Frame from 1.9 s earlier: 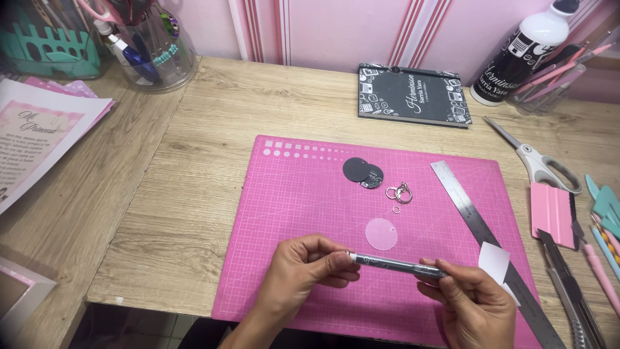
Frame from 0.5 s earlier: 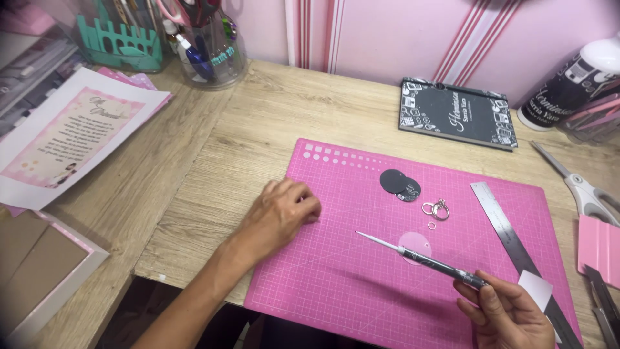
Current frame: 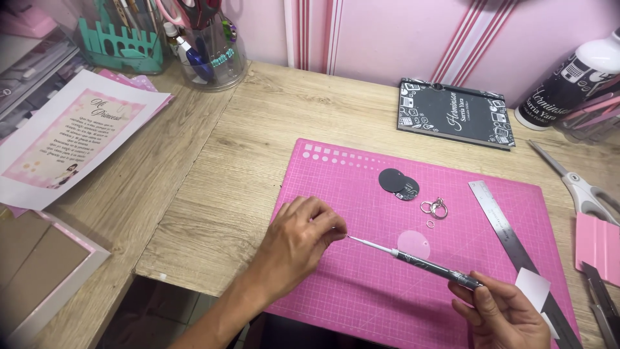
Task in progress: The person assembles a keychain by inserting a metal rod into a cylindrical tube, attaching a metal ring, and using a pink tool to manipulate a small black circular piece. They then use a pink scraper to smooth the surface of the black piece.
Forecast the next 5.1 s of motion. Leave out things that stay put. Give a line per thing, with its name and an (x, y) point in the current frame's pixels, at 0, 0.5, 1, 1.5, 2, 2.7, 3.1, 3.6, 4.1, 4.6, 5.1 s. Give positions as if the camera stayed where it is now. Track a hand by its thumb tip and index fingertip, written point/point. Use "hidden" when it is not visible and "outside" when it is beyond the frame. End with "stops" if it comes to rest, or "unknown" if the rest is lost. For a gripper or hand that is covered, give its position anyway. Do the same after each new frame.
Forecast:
black lettered pen: (434, 269) (432, 269) (438, 267) (437, 271) (429, 279) (434, 275) (430, 275) (430, 276) (427, 281) (423, 273) (424, 275)
silver pen tip: hidden hidden (370, 233) (389, 249) (388, 255) (395, 258) (388, 257) (388, 261) (387, 262) (381, 259) (379, 261)
left hand: (339, 237)/(341, 228) (374, 251)/(381, 235) (364, 232)/(363, 224) (384, 244)/(382, 243) (385, 253)/(381, 248) (392, 267)/(391, 253) (387, 266)/(387, 250) (389, 273)/(387, 257) (386, 271)/(386, 254) (384, 271)/(382, 256) (381, 268)/(379, 257)
right hand: (477, 293)/(475, 277) (472, 294)/(470, 278) (478, 293)/(475, 277) (478, 300)/(479, 286) (476, 318)/(474, 304) (487, 279)/(457, 300) (470, 292)/(463, 281) (473, 283)/(448, 280) (471, 286)/(454, 298) (458, 290)/(449, 286) (463, 294)/(459, 272)

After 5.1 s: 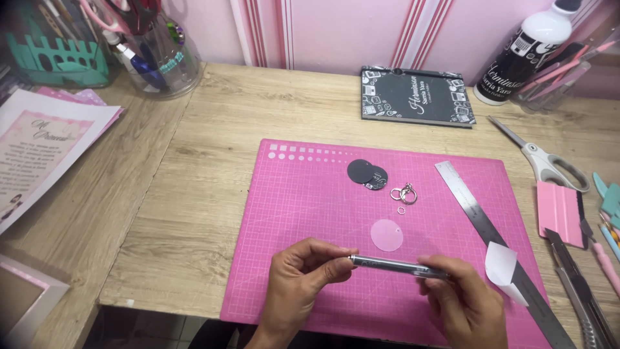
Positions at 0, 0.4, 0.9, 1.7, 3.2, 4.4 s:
black lettered pen: (394, 266) (397, 269) (402, 275) (417, 260) (404, 268) (412, 249)
left hand: (350, 265)/(348, 254) (359, 280)/(356, 268) (357, 282)/(352, 277) (379, 281)/(378, 270) (359, 282)/(365, 266) (388, 285)/(398, 263)
right hand: (434, 279)/(429, 257) (435, 265)/(421, 270) (442, 277)/(434, 262) (448, 257)/(471, 246) (441, 269)/(434, 251) (435, 230)/(446, 220)

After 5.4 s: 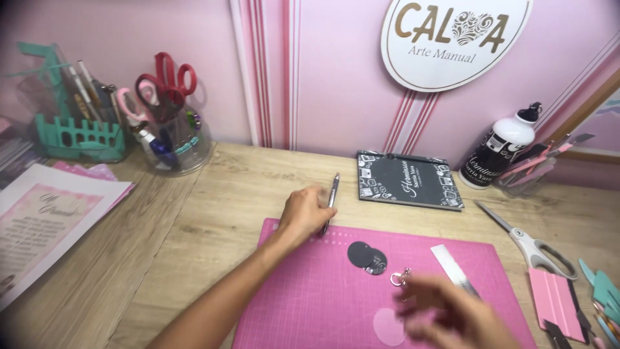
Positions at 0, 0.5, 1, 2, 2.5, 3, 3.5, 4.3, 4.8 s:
plain black disc: (360, 254) (360, 254) (360, 254) (347, 256) (343, 255) stops
clear acrylic disc: (389, 326) (389, 326) (389, 326) (389, 326) (389, 326) (386, 327) (372, 327) (363, 311) (361, 294)
pink hooked weeding tool: outside outside outside outside outside outside outside (450, 279) (436, 297)
left hand: (334, 213)/(330, 194) (347, 206)/(343, 181) (345, 192)/(336, 165) (357, 264)/(345, 238) (369, 266)/(366, 239) (389, 325)/(384, 291) (379, 318)/(392, 306) (370, 300)/(369, 294) (367, 292)/(372, 284)

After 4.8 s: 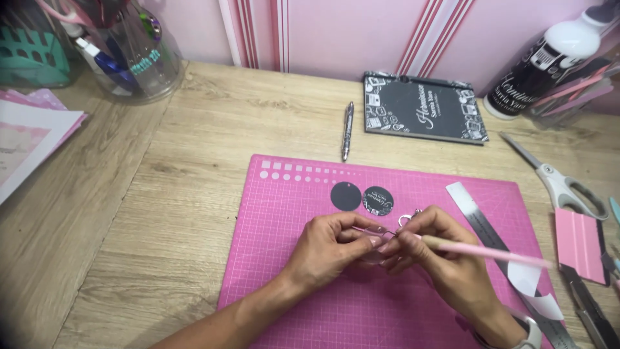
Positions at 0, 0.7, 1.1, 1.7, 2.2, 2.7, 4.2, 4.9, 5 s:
clear acrylic disc: (372, 243) (374, 246) (372, 244) (373, 240) (384, 249) (375, 237) (374, 234) (369, 231) (373, 228)
pink hooked weeding tool: (470, 249) (467, 252) (463, 253) (458, 256) (472, 261) (445, 300) (422, 267) (412, 268) (418, 267)
left hand: (380, 241)/(385, 232) (378, 239)/(383, 232) (378, 237)/(383, 229) (376, 237)/(382, 229) (381, 245)/(386, 226) (381, 239)/(381, 228) (386, 247)/(381, 230) (373, 236)/(382, 209) (373, 234)/(386, 205)
right hand: (401, 238)/(402, 238) (404, 233)/(407, 237) (403, 232)/(406, 234) (400, 236)/(403, 234) (411, 243)/(414, 242) (390, 270)/(397, 269) (391, 231)/(403, 233) (398, 242)/(396, 232) (402, 238)/(404, 233)

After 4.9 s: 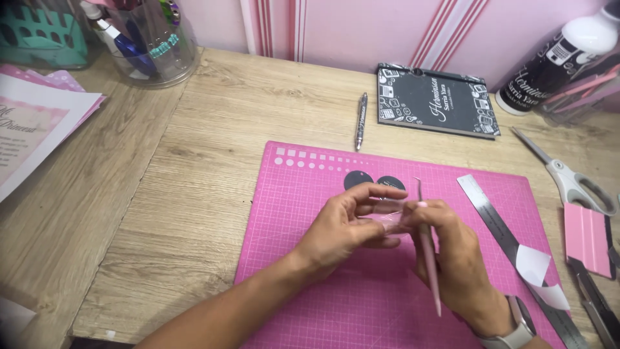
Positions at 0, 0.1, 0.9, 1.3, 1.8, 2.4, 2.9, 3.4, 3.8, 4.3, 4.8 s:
clear acrylic disc: (386, 218) (389, 215) (359, 161) (369, 183) (402, 221) (405, 228) stops
pink hooked weeding tool: (428, 254) (434, 253) (466, 290) (442, 271) (442, 260) (478, 235) (518, 240) (506, 246) stops
clear protective film: (397, 222) (404, 221) (390, 291) (380, 277) stops
left hand: (391, 222)/(400, 196) (393, 219)/(404, 193) (343, 157)/(363, 133) (355, 172)/(385, 156) (409, 234)/(404, 199) (400, 233)/(421, 197) (396, 239)/(417, 203) (399, 241)/(418, 207) stops
right hand: (413, 229)/(414, 219) (418, 226)/(422, 220) (413, 270)/(410, 268) (396, 256)/(400, 247) (395, 256)/(424, 230) (418, 234)/(450, 197) (456, 225)/(440, 213) (440, 228)/(439, 222) stops

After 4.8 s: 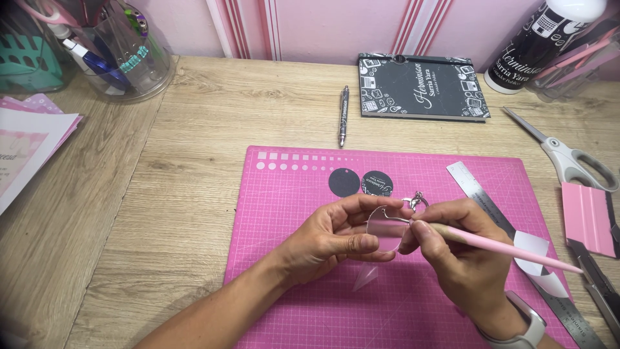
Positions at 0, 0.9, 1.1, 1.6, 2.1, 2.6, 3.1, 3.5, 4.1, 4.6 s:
clear acrylic disc: (386, 229) (385, 230) (386, 230) (390, 236) (393, 241) (391, 241) (394, 245) (397, 248) (394, 244) (337, 179)
pink hooked weeding tool: (489, 244) (489, 249) (489, 251) (455, 254) (432, 249) (445, 249) (430, 256) (433, 261) (448, 257) (454, 284)
left hand: (376, 242)/(398, 206) (377, 245)/(399, 209) (378, 245)/(400, 208) (384, 254)/(400, 214) (388, 264)/(404, 224) (388, 261)/(406, 221) (390, 273)/(409, 230) (392, 270)/(411, 233) (387, 260)/(407, 224) (336, 186)/(357, 163)
right hand: (417, 224)/(421, 221) (418, 228)/(422, 223) (418, 229)/(423, 223) (399, 225)/(424, 216) (414, 222)/(406, 213) (405, 222)/(429, 214) (422, 232)/(409, 227) (419, 239)/(412, 232) (414, 231)/(431, 231) (410, 249)/(420, 266)

